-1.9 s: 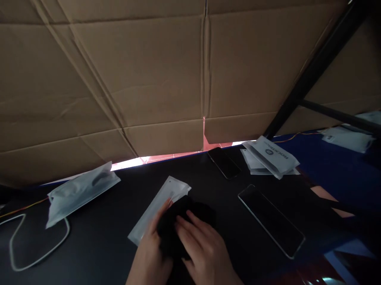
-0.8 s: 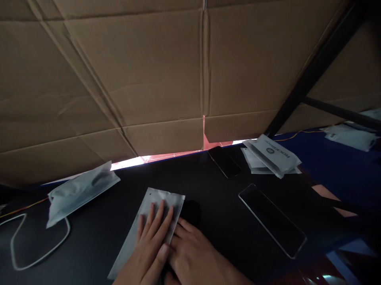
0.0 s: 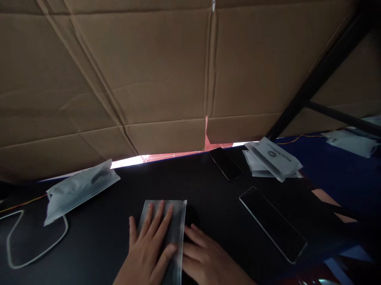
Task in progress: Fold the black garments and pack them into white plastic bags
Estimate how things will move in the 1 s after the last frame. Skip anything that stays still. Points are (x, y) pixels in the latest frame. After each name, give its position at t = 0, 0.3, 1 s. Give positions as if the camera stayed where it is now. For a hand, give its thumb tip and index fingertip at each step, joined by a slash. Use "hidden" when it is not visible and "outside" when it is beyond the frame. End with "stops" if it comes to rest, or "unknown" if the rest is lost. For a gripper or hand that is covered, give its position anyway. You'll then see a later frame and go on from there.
black garment: (182, 234) (172, 234) hidden
white translucent plastic bag: (163, 240) (164, 236) (171, 238)
left hand: (168, 239)/(172, 211) (171, 248)/(174, 214) (181, 245)/(183, 214)
right hand: (176, 281)/(171, 259) (162, 263)/(153, 244) (175, 259)/(172, 261)

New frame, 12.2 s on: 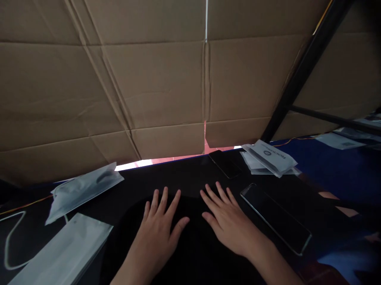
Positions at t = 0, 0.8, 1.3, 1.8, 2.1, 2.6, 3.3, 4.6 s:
black garment: (188, 241) (191, 241) (187, 246) (186, 246) (186, 247) (187, 245) (178, 242) (195, 238)
left hand: (181, 215)/(178, 193) (166, 198)/(164, 191) (151, 261)/(157, 241) unknown
right hand: (204, 210)/(200, 191) (221, 185)/(219, 187) (245, 241)/(233, 226) (241, 239)/(238, 235) (219, 237)/(208, 221) (215, 235)/(202, 214) (223, 241)/(215, 213) (229, 235)/(220, 214)

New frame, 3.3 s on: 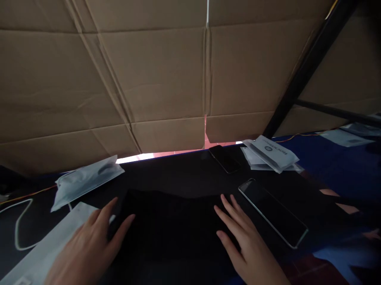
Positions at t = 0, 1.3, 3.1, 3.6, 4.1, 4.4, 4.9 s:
black garment: (176, 231) (192, 228) (204, 222) (205, 220) (206, 220) (197, 234) (197, 230)
white translucent plastic bag: (60, 244) (60, 244) hidden hidden hidden (155, 222) (148, 227)
left hand: (130, 217)/(123, 204) (173, 220)/(168, 198) unknown
right hand: (219, 232)/(212, 206) (225, 227)/(218, 206) (193, 263)/(176, 263) (174, 256)/(168, 270) (207, 243)/(194, 221) (205, 248)/(193, 227) (167, 266)/(173, 267)

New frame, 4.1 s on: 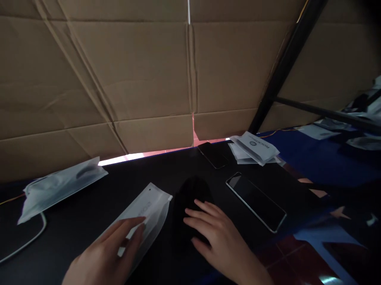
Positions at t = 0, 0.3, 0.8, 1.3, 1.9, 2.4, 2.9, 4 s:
black garment: (193, 215) (183, 230) (185, 226) (187, 225) (176, 237) (165, 234) (173, 236) hidden
white translucent plastic bag: hidden (142, 223) (133, 230) (145, 235) (148, 240) (150, 241) (169, 241) (166, 246)
right hand: (195, 237)/(182, 218) (191, 242)/(178, 223) (154, 266)/(161, 266) (150, 256)/(144, 247) outside/(148, 256) outside/(136, 251) (164, 257)/(150, 258) (183, 207)/(186, 224)

